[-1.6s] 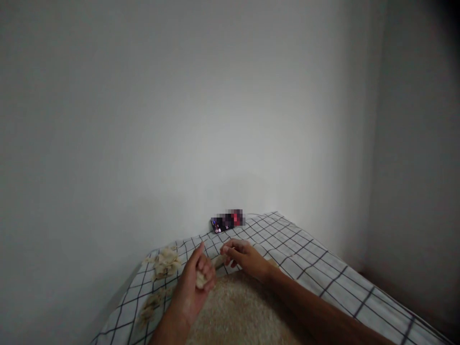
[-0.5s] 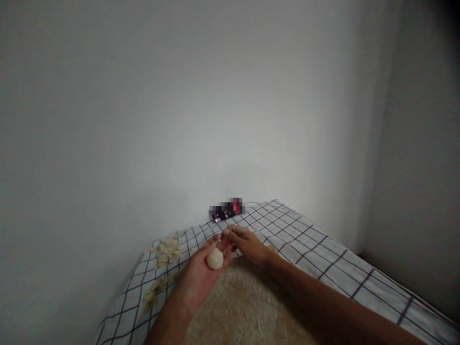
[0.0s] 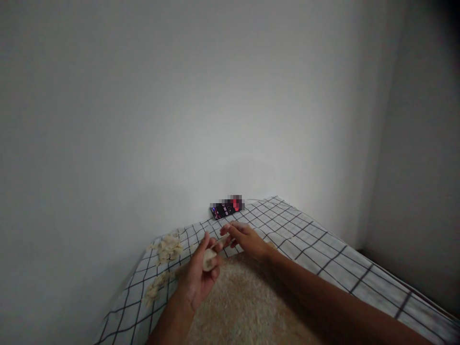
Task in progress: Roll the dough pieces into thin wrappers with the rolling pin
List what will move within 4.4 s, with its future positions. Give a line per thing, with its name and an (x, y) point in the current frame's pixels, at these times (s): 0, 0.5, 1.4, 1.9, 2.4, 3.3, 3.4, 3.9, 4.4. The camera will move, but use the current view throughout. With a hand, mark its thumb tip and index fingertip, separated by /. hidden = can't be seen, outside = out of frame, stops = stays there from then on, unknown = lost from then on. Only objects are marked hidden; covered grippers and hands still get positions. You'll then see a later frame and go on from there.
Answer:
pale dough piece: (209, 260) (206, 244) (204, 260) (201, 256) (203, 251) (238, 276) (237, 278) (232, 283) hidden
wooden rolling pin: (217, 246) (218, 246) (219, 246) (218, 245) (218, 246) (207, 254) (208, 256) (212, 253) (206, 260)
left hand: (208, 233)/(210, 243) (207, 229)/(204, 229) (208, 230)/(208, 251) (204, 228)/(204, 243) (207, 230)/(204, 245) (237, 281)/(244, 273) (234, 284)/(241, 275) (235, 289)/(235, 267) (262, 234)/(250, 212)
right hand: (223, 224)/(221, 236) (223, 224)/(222, 234) (221, 231)/(222, 237) (221, 230)/(223, 236) (222, 231)/(223, 236) (224, 225)/(225, 230) (225, 224)/(226, 229) (229, 219)/(229, 224) (238, 216)/(236, 220)

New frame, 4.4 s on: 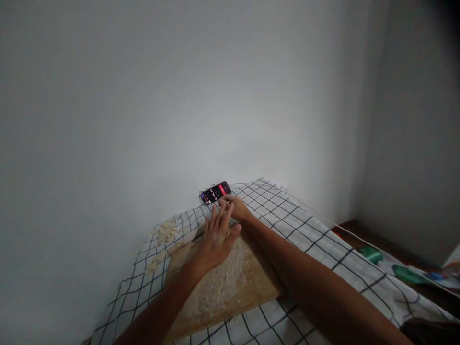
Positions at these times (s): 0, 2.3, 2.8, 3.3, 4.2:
pale dough piece: hidden (214, 260) (217, 255) (219, 251) (220, 256)
wooden rolling pin: (193, 238) (208, 252) (213, 246) (214, 243) (217, 245)
left hand: (231, 213)/(226, 195) (188, 244)/(194, 243) (192, 243)/(197, 235) (196, 236)/(199, 230) (195, 244)/(201, 247)
right hand: (220, 199)/(218, 202) (218, 232)/(229, 237) (227, 237)/(228, 232) (223, 226)/(228, 229) (228, 232)/(230, 231)

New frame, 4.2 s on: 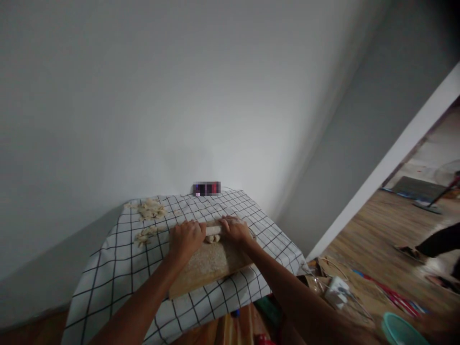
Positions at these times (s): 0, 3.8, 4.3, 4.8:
pale dough piece: (213, 239) (222, 244) stops
wooden rolling pin: (211, 230) (260, 204) stops
left hand: (198, 225)/(197, 229) (220, 250)/(225, 243) (222, 248)/(224, 236) (220, 243)/(223, 239)
right hand: (223, 222)/(219, 222) (253, 213)/(245, 227) stops

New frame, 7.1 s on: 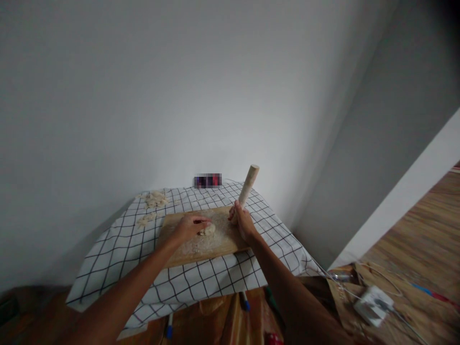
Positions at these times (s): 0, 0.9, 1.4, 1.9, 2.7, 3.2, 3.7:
wooden rolling pin: (245, 192) (243, 193) (246, 191) (240, 193) (240, 194) (235, 196) (233, 196)
left hand: (210, 224)/(210, 223) (211, 231)/(212, 227) (211, 231)/(210, 223) (209, 231)/(210, 225) (208, 234)/(210, 220) (200, 230)/(201, 215) unknown
right hand: (235, 200)/(232, 216) (234, 201)/(232, 217) (236, 200)/(232, 217) (232, 203)/(231, 219) (230, 203)/(231, 219) (228, 204)/(232, 220) (226, 206)/(230, 218)

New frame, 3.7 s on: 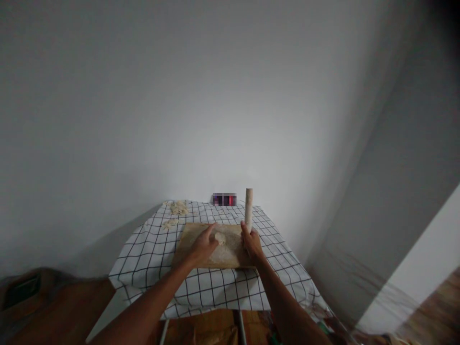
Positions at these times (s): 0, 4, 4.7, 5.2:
wooden rolling pin: (248, 215) (217, 234) (217, 242) (217, 233)
right hand: (242, 222)/(243, 235) (231, 229)/(230, 230) (228, 242)/(230, 241) (231, 228)/(231, 229)

